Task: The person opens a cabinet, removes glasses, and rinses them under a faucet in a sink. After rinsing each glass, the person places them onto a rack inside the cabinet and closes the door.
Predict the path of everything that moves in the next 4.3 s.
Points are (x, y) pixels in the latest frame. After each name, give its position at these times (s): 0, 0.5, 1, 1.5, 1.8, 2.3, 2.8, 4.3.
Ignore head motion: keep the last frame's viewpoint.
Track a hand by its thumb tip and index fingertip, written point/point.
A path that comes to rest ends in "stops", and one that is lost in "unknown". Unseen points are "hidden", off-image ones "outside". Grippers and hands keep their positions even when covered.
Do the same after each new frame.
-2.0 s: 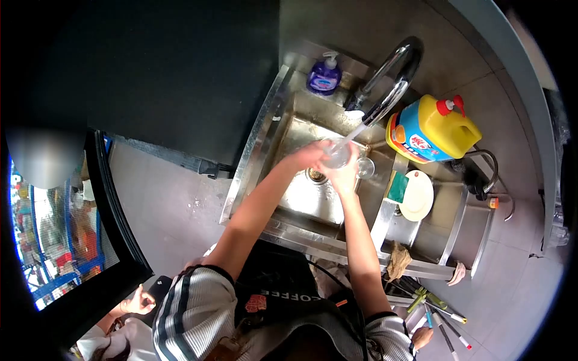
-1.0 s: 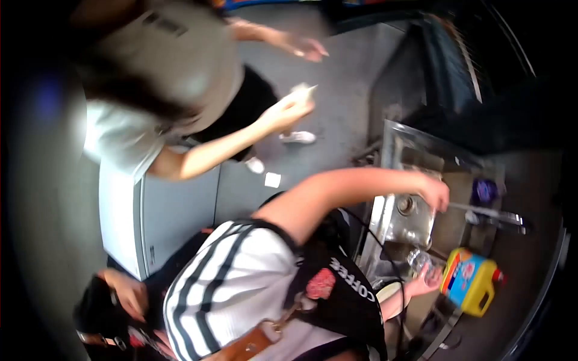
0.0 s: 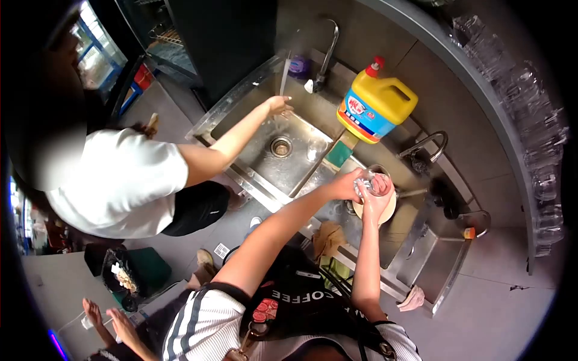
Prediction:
clear drinking glass: (373, 185) (385, 191) (389, 195) (390, 197) (391, 196) (391, 194) stops
left hand: (362, 203)/(367, 177) (371, 208)/(376, 183) (375, 213)/(382, 187) (378, 213)/(383, 190) unknown
right hand: (359, 184)/(385, 176) (374, 189)/(396, 185) (377, 195)/(400, 191) (379, 196)/(402, 194) (380, 196)/(402, 193) (380, 194)/(401, 191) (383, 194)/(404, 193) (380, 190)/(401, 189)

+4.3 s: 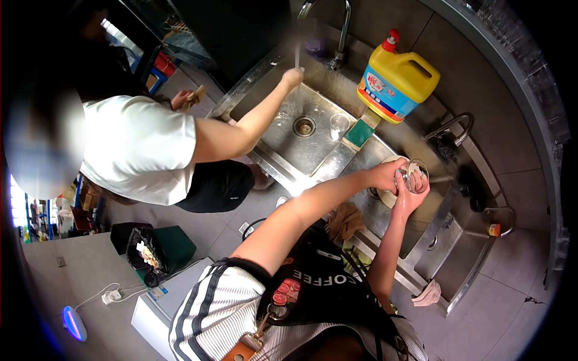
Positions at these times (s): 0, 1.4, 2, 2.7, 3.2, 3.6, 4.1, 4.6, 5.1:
clear drinking glass: (413, 177) (413, 181) (414, 182) (416, 181) (417, 185) stops
left hand: (399, 195)/(409, 167) (397, 199)/(409, 172) (399, 200)/(410, 171) (400, 199)/(410, 170) (404, 199)/(413, 173) (403, 203)/(415, 173) (401, 205)/(413, 176) (402, 205)/(415, 177) (403, 203)/(410, 178)
right hand: (399, 175)/(423, 175) (397, 181)/(423, 181) (400, 180)/(424, 180) (400, 179)/(426, 180) (401, 183)/(428, 183) stops

